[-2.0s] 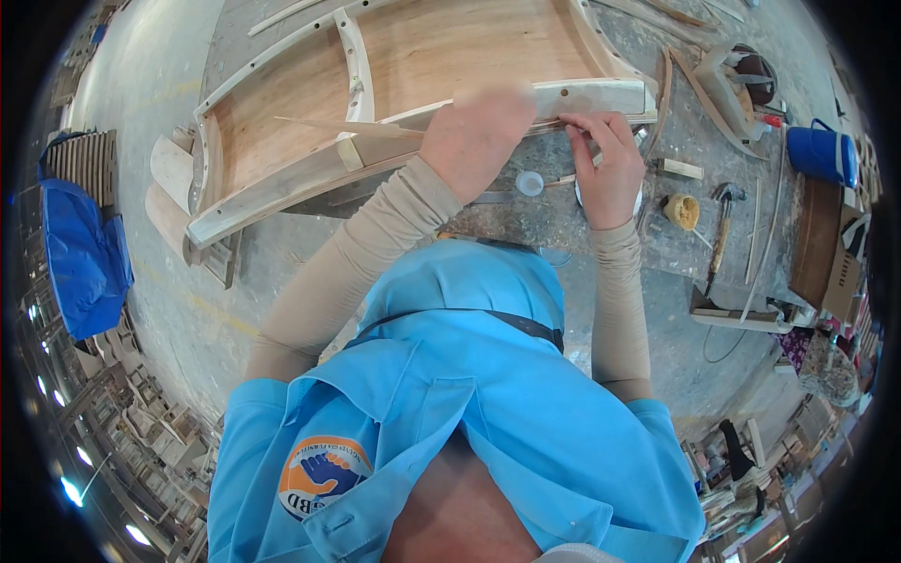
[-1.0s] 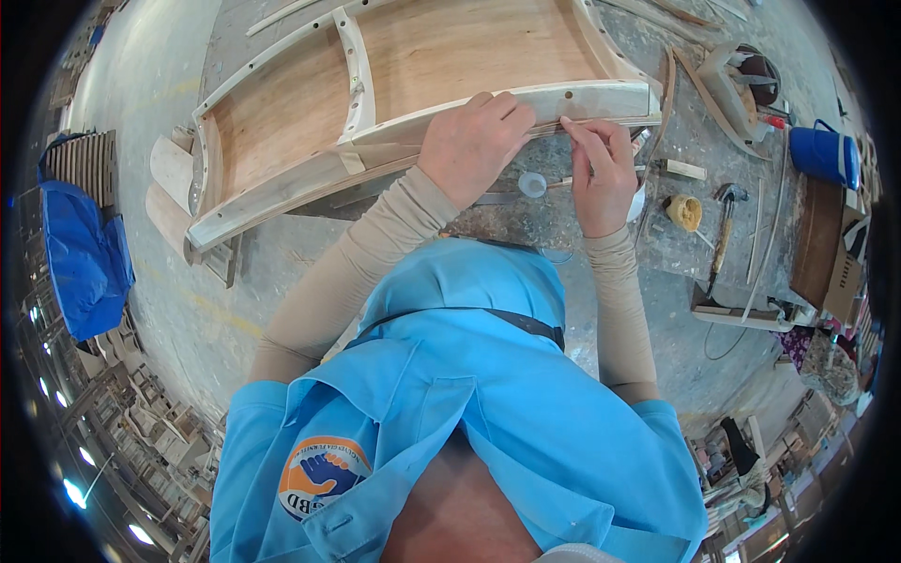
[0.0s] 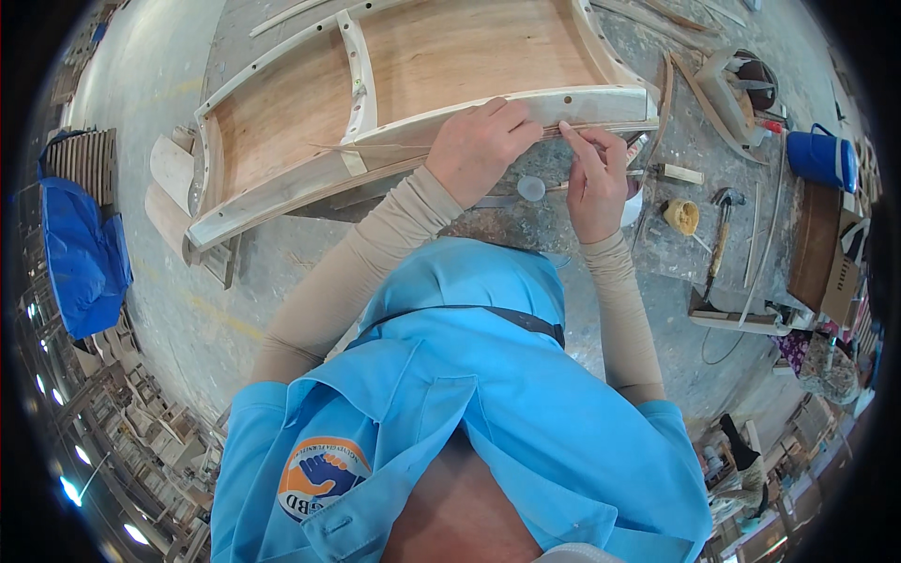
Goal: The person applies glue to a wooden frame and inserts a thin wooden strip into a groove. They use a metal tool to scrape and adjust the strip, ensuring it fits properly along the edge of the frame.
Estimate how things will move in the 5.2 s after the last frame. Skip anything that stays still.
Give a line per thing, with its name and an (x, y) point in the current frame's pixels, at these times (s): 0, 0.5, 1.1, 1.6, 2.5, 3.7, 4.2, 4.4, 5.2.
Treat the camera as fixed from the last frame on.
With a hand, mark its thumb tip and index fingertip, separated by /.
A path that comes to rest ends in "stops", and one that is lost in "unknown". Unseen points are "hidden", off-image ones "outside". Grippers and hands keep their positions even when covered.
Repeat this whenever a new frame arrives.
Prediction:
right hand: (580, 161)/(564, 124) (581, 167)/(564, 126) (581, 167)/(565, 127) (581, 166)/(563, 124) (577, 166)/(564, 126) (587, 153)/(577, 124) (584, 146)/(576, 118) (583, 150)/(568, 124) (562, 141)/(560, 129)

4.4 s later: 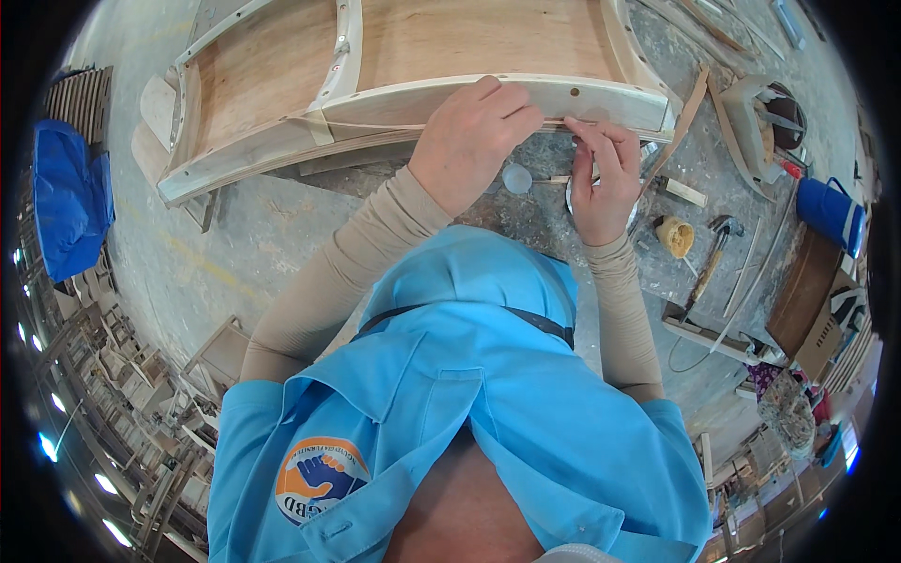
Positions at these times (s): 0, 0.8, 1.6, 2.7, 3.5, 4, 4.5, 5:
long thin wooden strip: (481, 124) (483, 120) (460, 121) (466, 120) (466, 123) (483, 123) (490, 125) (495, 127)
left hand: (514, 137)/(531, 123) (517, 131)/(529, 121) (424, 139)/(435, 125) (436, 129)/(445, 119) (426, 133)/(437, 125) (459, 131)/(469, 119) (471, 133)/(472, 123) (472, 132)/(481, 123)
right hand: (584, 147)/(572, 118) (561, 135)/(561, 122) (564, 134)/(562, 121) (539, 127)/(540, 117) stops

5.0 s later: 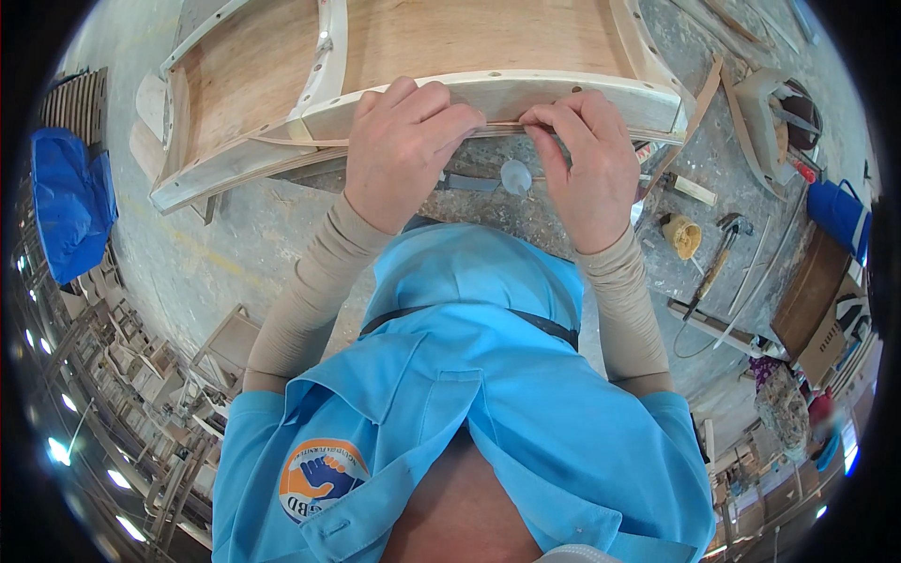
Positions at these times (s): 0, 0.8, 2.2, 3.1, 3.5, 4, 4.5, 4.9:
long thin wooden strip: (490, 127) (477, 123) (414, 138) (383, 140) (375, 142) (372, 139) (369, 141) (360, 142)
left hand: (465, 133)/(474, 123) (435, 144)/(452, 126) (375, 158)/(379, 140) (331, 164)/(324, 146) (337, 161)/(333, 152) (337, 161)/(327, 144) (333, 155)/(320, 144) (334, 151)/(318, 142)
right hand: (534, 132)/(537, 120) (548, 134)/(541, 117) (474, 139)/(470, 128) (478, 129)/(473, 123) (433, 138)/(420, 123) (406, 141)/(402, 131) (352, 153)/(351, 141) (349, 146)/(346, 138)

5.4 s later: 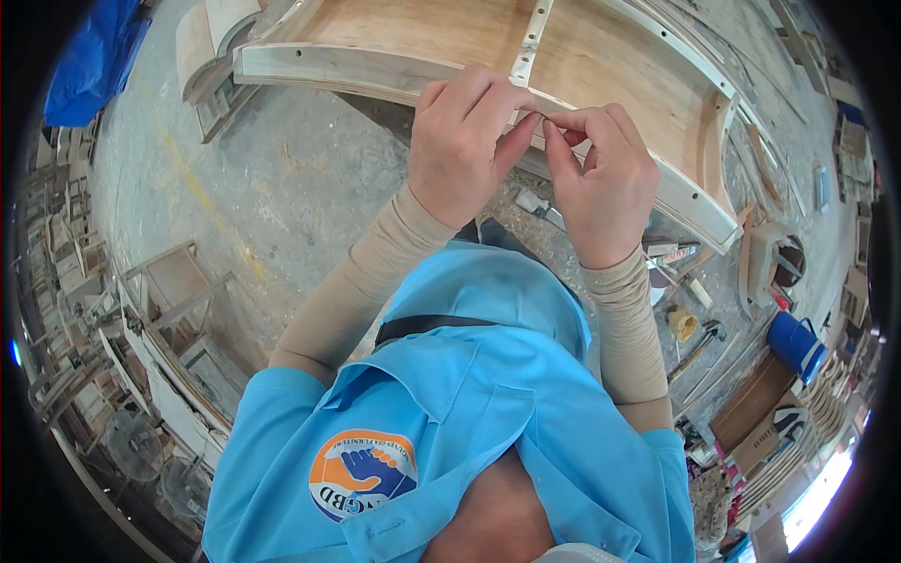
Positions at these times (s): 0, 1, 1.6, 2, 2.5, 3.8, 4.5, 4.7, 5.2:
long thin wooden strip: (566, 132) (550, 265) (649, 321) (563, 273) (577, 272) (586, 176) stops
short wooden sliver: hidden (541, 253) (530, 200) (530, 194) (531, 186) stops
left hand: (523, 121)/(529, 107) (522, 260)/(516, 246) (532, 215)/(554, 212) (538, 257)/(567, 258) (493, 223)/(529, 220) (496, 152)/(508, 140) (512, 141)/(523, 132) (510, 144)/(520, 136) (507, 140)/(516, 135)
right hand: (550, 132)/(559, 128) (547, 262)/(556, 253) (642, 331)/(652, 312) (565, 284)/(590, 266) (587, 290)/(596, 271) (640, 211)/(645, 203) (650, 205)/(656, 196) (647, 203)/(652, 194) (639, 197)/(644, 190)

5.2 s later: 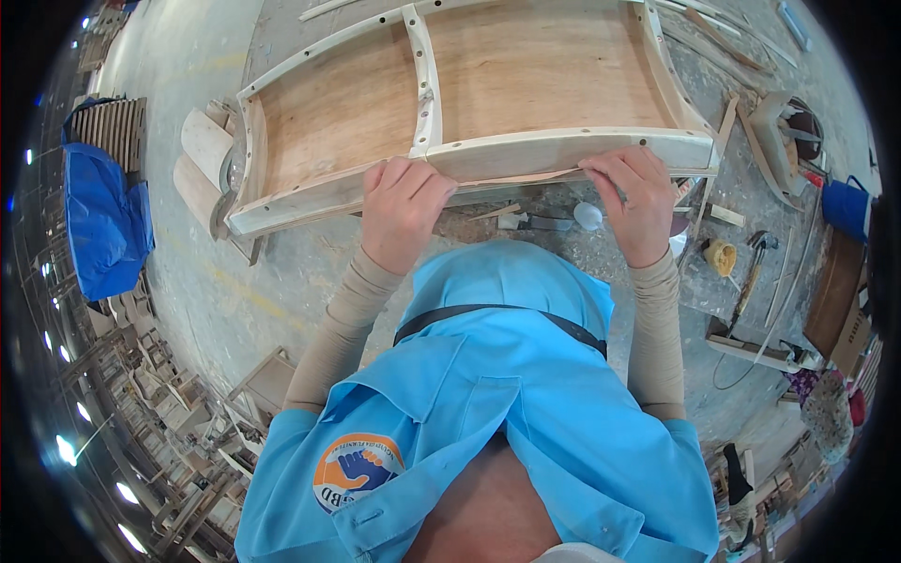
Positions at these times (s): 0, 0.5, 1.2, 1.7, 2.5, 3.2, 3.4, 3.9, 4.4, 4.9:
long thin wooden strip: (528, 179) (529, 178) (536, 176) (541, 175) (543, 174) (547, 174) (551, 173) (570, 171) (592, 170) (596, 169)
left hand: (447, 194)/(448, 188) (449, 195)/(448, 191) (474, 195)/(479, 181) (499, 189)/(504, 182) (504, 185)/(506, 178) (503, 186)/(503, 180) (505, 187)/(504, 181) (537, 181)/(543, 176) stops
right hand: (591, 173)/(591, 165) (590, 179)/(589, 168) (591, 178)/(589, 168) (585, 179)/(585, 169) (585, 176)/(586, 170) (597, 177)/(602, 171) (596, 177)/(602, 171) (600, 177)/(608, 166) (641, 178)/(653, 162) (651, 180)/(658, 164)

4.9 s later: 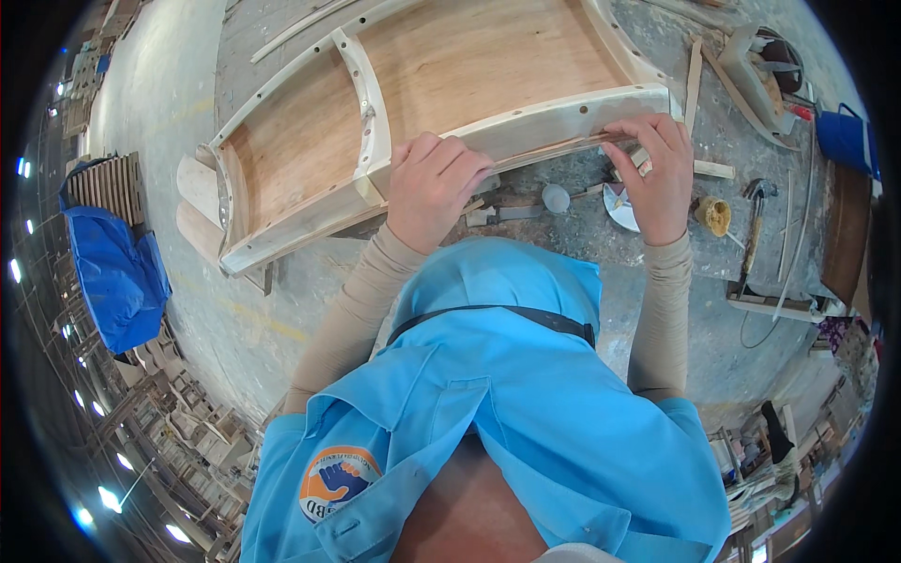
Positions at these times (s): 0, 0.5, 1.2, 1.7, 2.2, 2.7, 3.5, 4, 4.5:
left hand: (481, 174)/(486, 166) (480, 173)/(484, 166) (483, 173)/(485, 167) (484, 174)/(486, 167) (482, 191)/(488, 178) (475, 206)/(490, 180) (474, 198)/(487, 175) (474, 193)/(487, 172) (475, 201)/(489, 178)
right hand: (611, 148)/(614, 130) (612, 148)/(614, 132) (588, 147)/(592, 139) (585, 135)/(591, 127) (585, 133)/(587, 60) (591, 142)/(590, 77) (590, 142)/(582, 79) (577, 134)/(572, 87) (583, 141)/(565, 96)

